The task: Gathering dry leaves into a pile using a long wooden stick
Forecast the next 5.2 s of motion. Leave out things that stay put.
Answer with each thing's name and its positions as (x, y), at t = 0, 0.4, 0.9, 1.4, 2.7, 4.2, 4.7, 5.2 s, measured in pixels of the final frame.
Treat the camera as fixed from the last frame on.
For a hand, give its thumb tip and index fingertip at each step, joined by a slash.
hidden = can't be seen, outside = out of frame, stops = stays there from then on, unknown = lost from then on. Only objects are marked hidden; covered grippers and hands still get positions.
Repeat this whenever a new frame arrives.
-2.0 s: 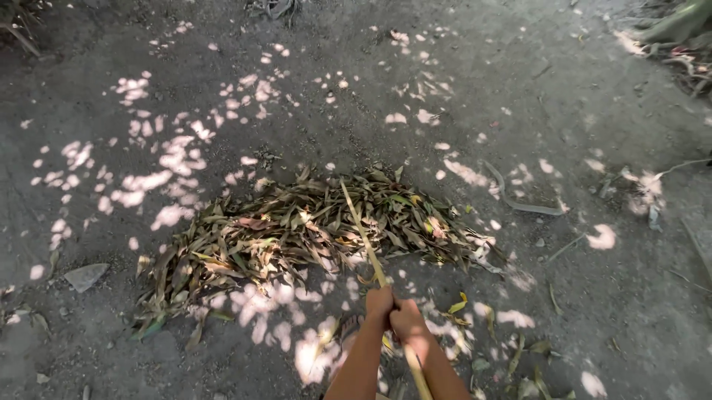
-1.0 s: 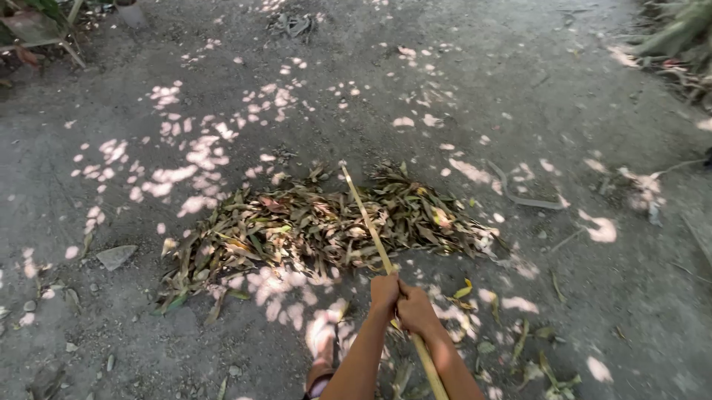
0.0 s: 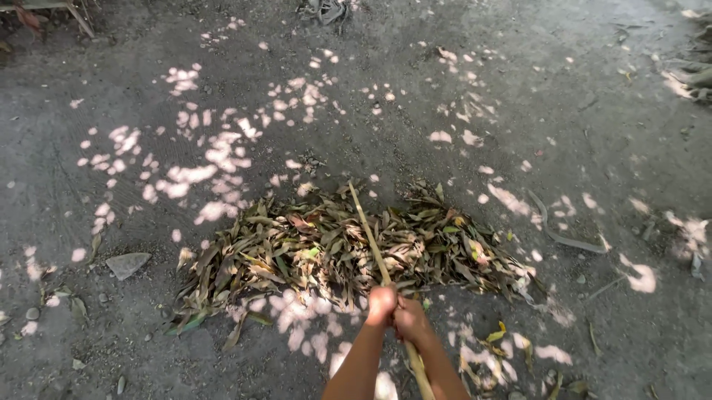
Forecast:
long wooden stick: (379, 261) (385, 314) (398, 378) (361, 318) (336, 384) (271, 282) (282, 351) outside
pile of dry leaves: (339, 248) (342, 264) (353, 304) (328, 300) (333, 328) (308, 274) (323, 304) (335, 371)
left hand: (393, 287)/(396, 296) (400, 340)/(399, 345) (413, 399)/outside (378, 338)/(380, 348) outside (293, 304)/(297, 311) (307, 366)/(310, 376) outside
right hand: (395, 314)/(385, 315) (408, 379)/(391, 357) outside (382, 394)/(372, 354) outside (291, 338)/(281, 319) outside outside

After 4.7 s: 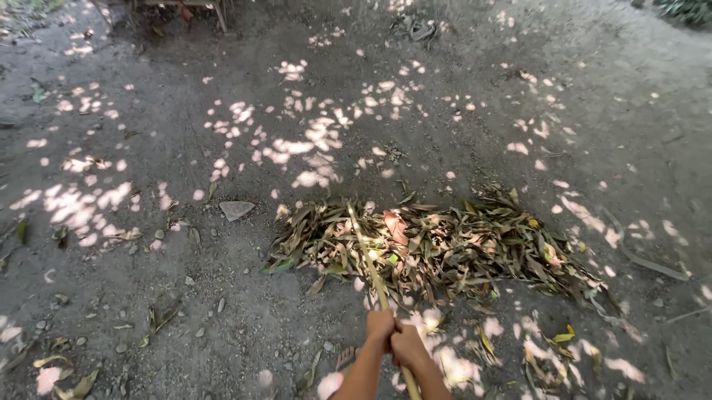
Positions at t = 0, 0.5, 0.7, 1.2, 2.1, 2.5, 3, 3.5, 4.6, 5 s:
long wooden stick: (377, 284) (387, 370) (387, 377) (338, 312) (331, 325) (355, 395) (350, 372) (347, 273) (364, 347) (369, 383)
pile of dry leaves: (428, 244) (442, 292) (439, 304) (425, 278) (424, 254) (437, 257) (430, 251) (430, 251) (428, 262) (426, 281)
left hand: (393, 306)/(393, 317) (404, 394)/outside (403, 398)/outside (357, 331)/(354, 349) (355, 338)/(360, 359) outside (374, 399)/outside (363, 296)/(368, 308) (381, 373)/(381, 380) outside
right hand: (397, 338)/(381, 325) outside outside (357, 373)/(349, 345) (361, 392)/(343, 363) outside outside (368, 329)/(357, 304) outside/(370, 394) outside

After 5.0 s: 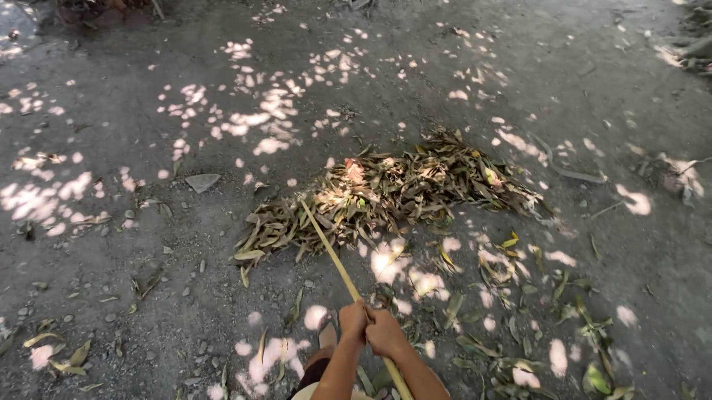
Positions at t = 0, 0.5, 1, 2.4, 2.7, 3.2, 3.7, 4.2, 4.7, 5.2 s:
long wooden stick: (345, 277) (321, 228) (305, 228) (370, 301) (358, 257) (369, 233) (403, 274) (444, 308) (412, 230) (402, 201)
pile of dry leaves: (384, 191) (382, 179) (367, 165) (426, 209) (405, 194) (392, 182) (409, 194) (439, 213) (422, 197) (408, 172)
left hand: (362, 302)/(365, 312) (339, 251)/(342, 263) (330, 243)/(332, 256) (391, 315)/(403, 332) (379, 272)/(386, 285) (390, 247)/(396, 255) (420, 290)/(429, 298) (461, 323)/(474, 334) (431, 251)/(432, 258) (428, 214)/(422, 228)
right hand: (370, 326)/(355, 308) (345, 268)/(335, 257) (329, 259)/(321, 252) (420, 344)/(400, 322) (398, 292)/(382, 282) (404, 265)/(389, 253) (449, 314)/(423, 298) (494, 355)/(472, 337) (458, 270)/(442, 262) (435, 232)/(424, 227)

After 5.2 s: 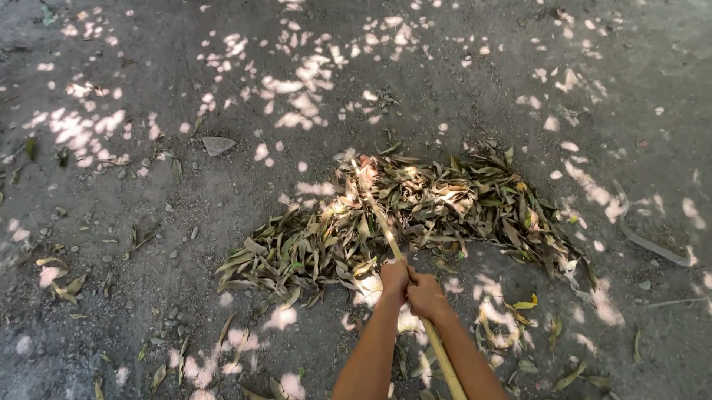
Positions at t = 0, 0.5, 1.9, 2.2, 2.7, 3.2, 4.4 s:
long wooden stick: (388, 236) (398, 295) (432, 236) (431, 206) (435, 230) (452, 312) (508, 282)
pile of dry leaves: (403, 207) (411, 229) (419, 239) (412, 213) (411, 217) (427, 265) (471, 280)
left hand: (413, 260)/(406, 270) (408, 317)/(414, 328) (442, 262)/(438, 276) (434, 229)/(442, 243) (442, 255)/(448, 262) (457, 340)/(464, 352) (506, 308)/(506, 321)
right hand: (410, 288)/(404, 274) (420, 355)/(411, 327) (453, 295)/(443, 278) (450, 249)/(445, 234) (451, 277)/(441, 260) (470, 374)/(458, 345) (525, 354)/(511, 328)

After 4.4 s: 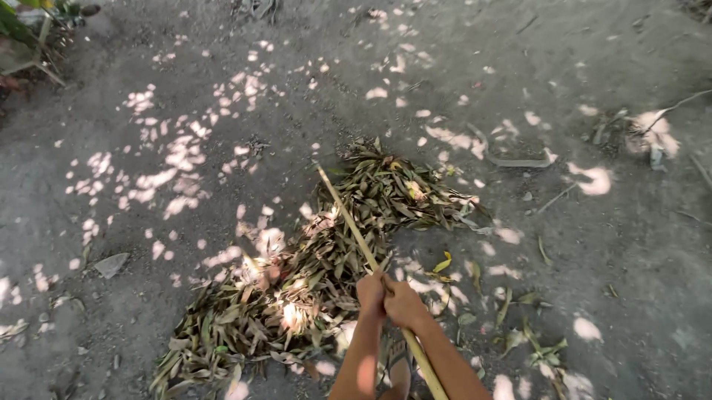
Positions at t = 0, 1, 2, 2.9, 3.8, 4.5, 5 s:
long wooden stick: (364, 247) (400, 302) (398, 273) (405, 207) (444, 323) (440, 268) (449, 209)
pile of dry leaves: (317, 261) (319, 289) (322, 304) (323, 247) (325, 306) (331, 295) (342, 254)
left hand: (380, 269)/(384, 280) (419, 330)/(426, 334) (417, 297)/(420, 312) (420, 230)/(424, 236) (462, 350)/(468, 364) (457, 296)/(457, 313) (459, 232)/(469, 248)
right hand: (388, 302)/(376, 285) (436, 364)/(418, 337) (430, 327)/(415, 312) (427, 247)/(418, 232) (479, 395)/(467, 366) (467, 325)/(456, 305) (466, 256)/(460, 242)

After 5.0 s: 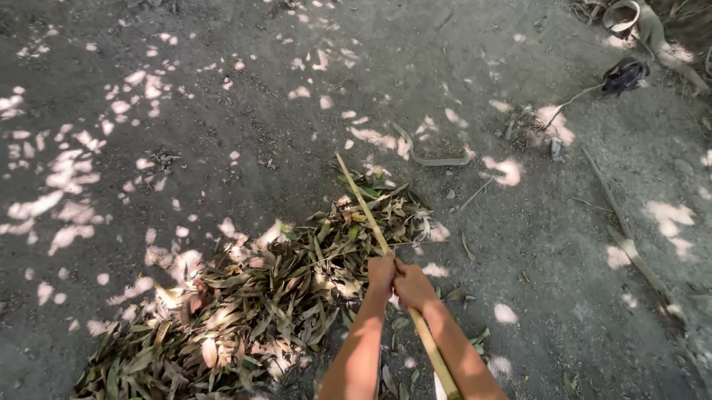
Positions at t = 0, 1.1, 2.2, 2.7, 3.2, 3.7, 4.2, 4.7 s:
long wooden stick: (376, 230) (410, 384) (410, 261) (428, 315) outside outside (351, 358) (335, 354)
pile of dry leaves: (261, 300) (250, 372) (272, 307) (276, 330) outside outside (238, 394) (231, 389)
left hand: (389, 251)/(401, 267) outside (426, 290)/(427, 300) (438, 343)/(442, 358) outside outside (370, 378)/(371, 395) (355, 365)/(355, 371)
right hand: (394, 286)/(389, 267) outside (422, 322)/(417, 300) (449, 388)/(435, 384) outside outside outside/(367, 392) outside/(348, 396)

